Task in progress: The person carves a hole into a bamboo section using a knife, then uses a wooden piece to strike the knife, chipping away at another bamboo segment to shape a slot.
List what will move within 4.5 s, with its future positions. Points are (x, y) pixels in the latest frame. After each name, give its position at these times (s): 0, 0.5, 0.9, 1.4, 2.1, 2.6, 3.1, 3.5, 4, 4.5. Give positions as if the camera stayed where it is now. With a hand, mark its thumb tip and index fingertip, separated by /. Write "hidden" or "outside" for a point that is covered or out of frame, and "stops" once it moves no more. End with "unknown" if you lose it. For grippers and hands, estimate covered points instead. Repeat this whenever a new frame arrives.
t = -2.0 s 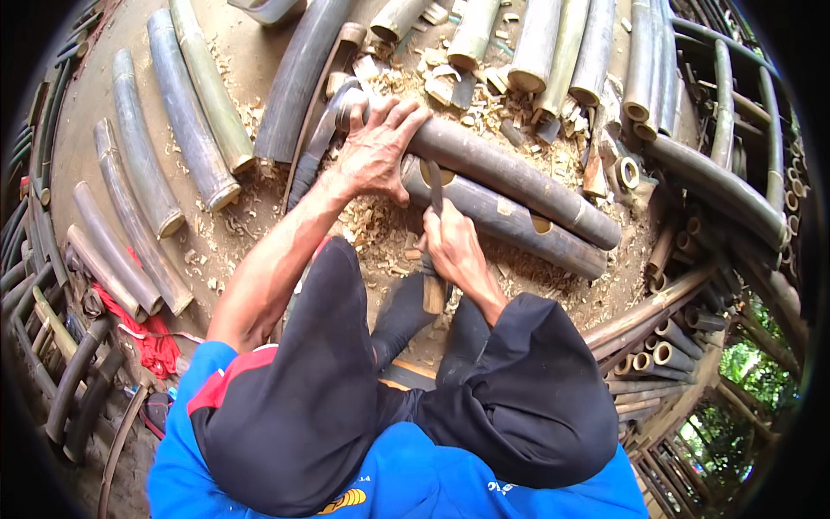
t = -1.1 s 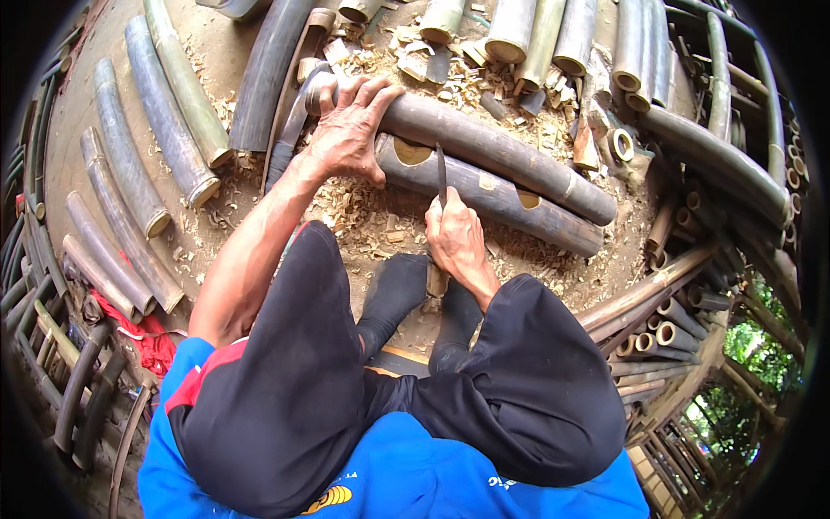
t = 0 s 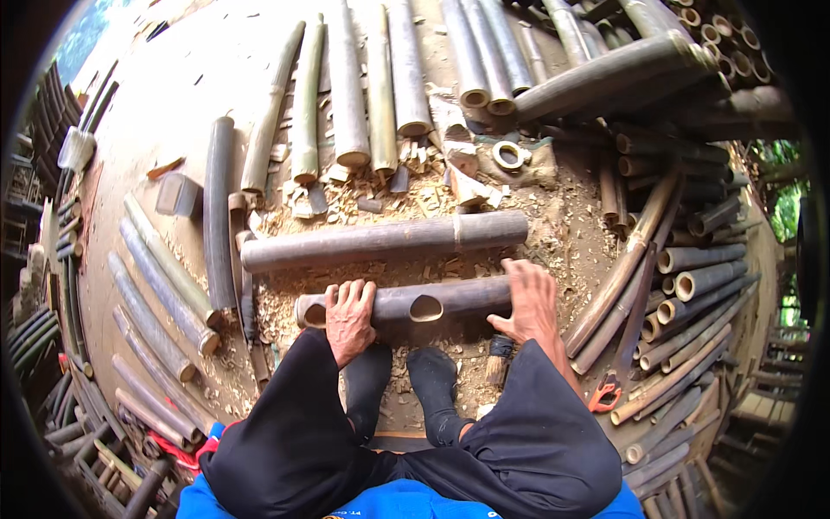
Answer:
bamboo section with carved holes: (409, 306) (539, 209) (657, 244) (582, 206) stops
plain dark brown bamboo section: (386, 241) (386, 241) (386, 241) (389, 245) (267, 210) (363, 315) (378, 299) stops
worn wooden chopping block: (458, 153) (458, 153) (458, 153) (458, 153) (466, 154) (429, 254) (415, 253) (411, 247) (407, 249) (417, 250)
long split bamboo strip: (240, 279) (240, 279) (240, 279) (240, 279) (240, 279) (240, 279) (251, 275) (245, 284) (214, 231) (181, 254)
dark knife with wrapped grip: (248, 298) (248, 298) (248, 298) (248, 298) (248, 298) (248, 298) (248, 298) (248, 298) (228, 230) (252, 222)
left hand: (371, 326)/(375, 287) (387, 266)/(399, 211) (384, 321)/(379, 300) (355, 265)/(355, 263) (254, 198)/(249, 172) (373, 337)/(357, 301) (260, 328)/(233, 314) (259, 349)/(247, 342) (222, 266)/(212, 264) (180, 263)/(181, 250)
right hand: (493, 319)/(511, 260) (515, 340)/(540, 314) (620, 273)/(627, 277) (522, 233)/(544, 196) (475, 200)/(513, 189) (458, 320)/(478, 293) (440, 317)/(460, 287) (438, 315)/(457, 285) (434, 313)/(454, 285) (439, 310)/(462, 284)

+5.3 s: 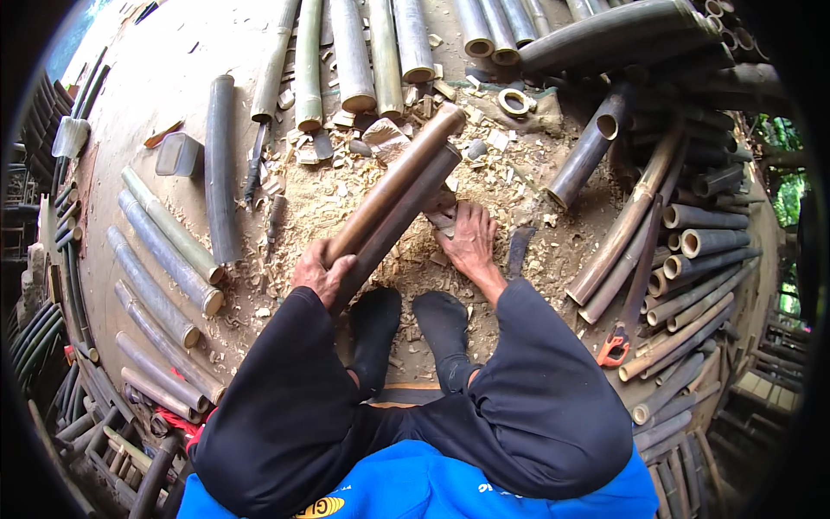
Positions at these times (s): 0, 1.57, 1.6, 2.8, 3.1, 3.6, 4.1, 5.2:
plain dark brown bamboo section: (396, 223) (398, 217) (400, 218) (417, 211) (400, 213) (414, 210) (408, 212) (400, 211)
long split bamboo strip: (370, 208) (244, 271) stops
machete with black wrapped handle: hidden hidden hidden (517, 177) (460, 171) (481, 146) (461, 190) (461, 177)
left hand: (352, 258)/(331, 242) (362, 290)/(331, 256) (365, 289)/(334, 255) (389, 289)/(363, 258) (375, 287)/(349, 262) (399, 277)/(373, 249) (375, 291)/(351, 265) (366, 287)/(342, 264)
right hand: (437, 233)/(460, 208) (543, 405)/(558, 394) (545, 408)/(560, 399) (518, 182)/(525, 182) (471, 186)/(489, 197) (490, 168)/(507, 177) (480, 190)/(499, 196) (470, 187)/(484, 197)

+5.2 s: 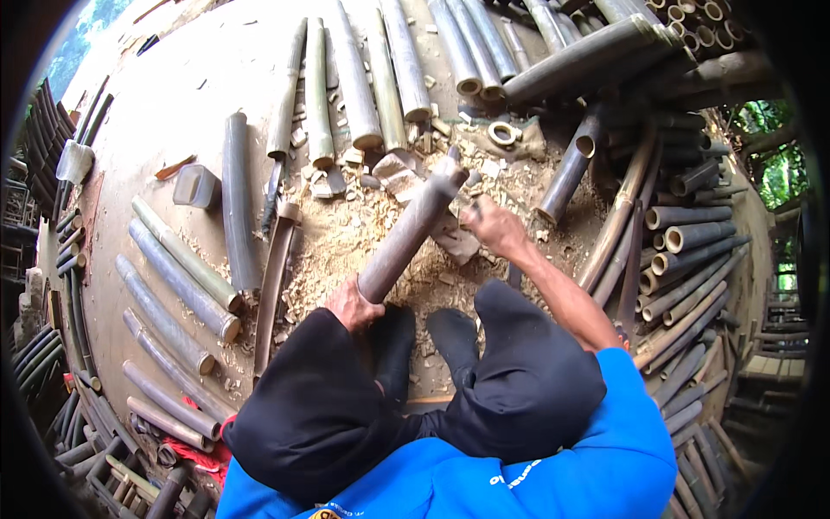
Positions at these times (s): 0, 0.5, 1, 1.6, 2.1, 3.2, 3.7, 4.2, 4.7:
plain dark brown bamboo section: (409, 234) (424, 230) (412, 238) (274, 149) (335, 217) (326, 211) (302, 148) (366, 204) (321, 268)
worn wooden chopping block: (427, 208) (427, 208) (427, 208) (427, 208) (427, 208) (427, 208) (427, 208) (431, 220) (423, 239)
machete with black wrapped handle: (459, 201) (521, 172) (503, 182) (503, 192) (459, 183) (467, 185) (503, 183) (497, 188) (497, 188)
left hand: (379, 307)/(355, 288) (391, 304)/(369, 278) (382, 309)/(361, 270) (283, 156)/(282, 116) (395, 218)/(353, 165) (381, 218)/(344, 166) (287, 152)/(260, 132) (349, 232)/(351, 182) (306, 289)/(318, 247)
right hand: (468, 209)/(481, 218) (516, 178)/(524, 194) (504, 209)/(522, 202) (505, 211)/(502, 207) (469, 219)/(478, 202) (474, 199)/(481, 201) (503, 213)/(517, 192) (445, 277)/(464, 246) (425, 304)/(447, 266)

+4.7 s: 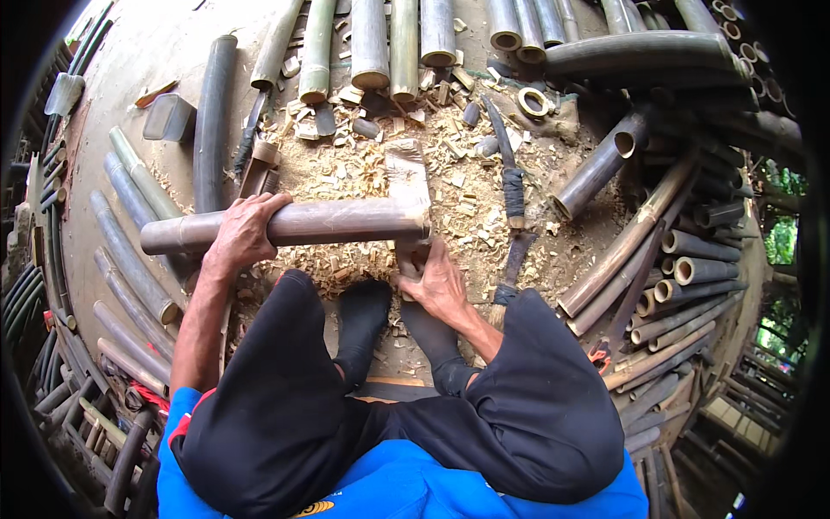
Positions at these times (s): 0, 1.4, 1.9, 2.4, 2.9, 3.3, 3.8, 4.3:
plain dark brown bamboo section: (288, 224) (290, 245) (287, 239) (290, 238) (289, 240) stops
machete with black wrapped handle: (508, 162) (419, 212) (423, 200) (424, 204) (446, 212) (418, 205) (406, 200) (426, 186)
left hand: (268, 247)/(287, 200) (295, 254)/(305, 219) (298, 251)/(305, 218) (301, 255)/(310, 215) (299, 255)/(308, 217) (298, 250)/(309, 211) (295, 248)/(305, 214) (305, 252)/(304, 213)
right hand: (401, 279)/(432, 239) (433, 250)/(449, 228) (439, 249)/(453, 217) (444, 253)/(453, 224) (460, 243)/(468, 230) (440, 247)/(449, 228) (435, 249)/(448, 221) (440, 249)/(455, 226)

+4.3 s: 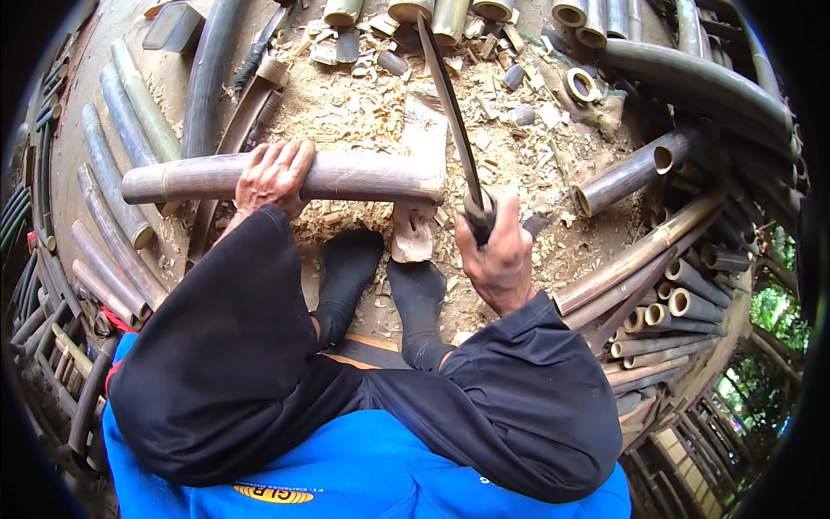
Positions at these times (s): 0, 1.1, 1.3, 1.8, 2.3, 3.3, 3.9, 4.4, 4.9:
machete with black wrapped handle: (462, 143) (438, 154) (473, 177) (459, 162) (436, 145) (482, 174) (464, 151) (452, 173) (448, 164)
left hand: (300, 185)/(308, 142) (270, 193)/(289, 148) (277, 186)/(296, 144) (276, 182)/(296, 143) (274, 188)/(290, 146) (289, 177)/(291, 140) (280, 194)/(285, 157) (282, 196)/(288, 155) (282, 185)/(289, 145)
right hand: (457, 217)/(481, 195) (448, 223)/(469, 200) (458, 227)/(478, 209) (478, 216)/(492, 198) (451, 221)/(473, 198) (462, 224)/(481, 203) (461, 236)/(492, 199) (452, 219)/(469, 199) (461, 222)/(476, 206)

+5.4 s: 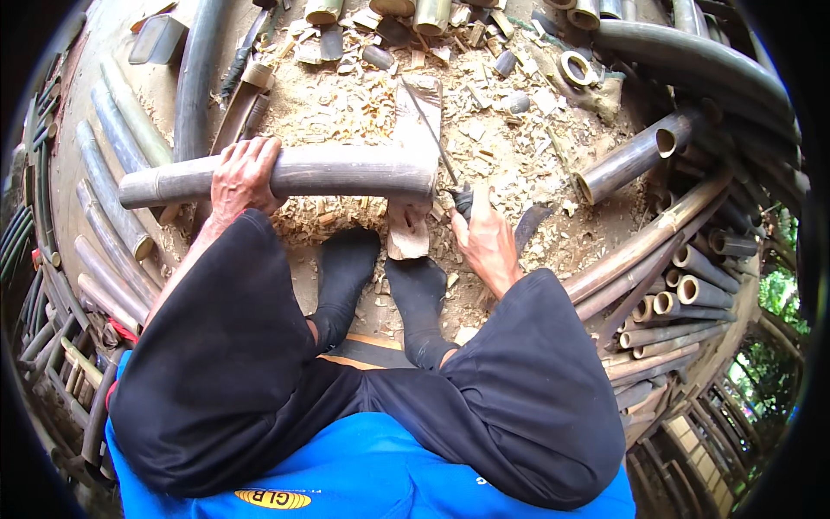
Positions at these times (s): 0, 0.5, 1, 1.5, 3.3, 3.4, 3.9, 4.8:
machete with black wrapped handle: (442, 156) (446, 145) (464, 140) (445, 172) (444, 158) (465, 145) (450, 146) (465, 137)
left hand: (275, 183)/(277, 143) (279, 181)/(273, 145) (263, 196)/(278, 135) (265, 199)/(274, 157) (270, 192)/(268, 148) (268, 187)/(267, 144) (269, 194)/(276, 151) (267, 194)/(269, 148)

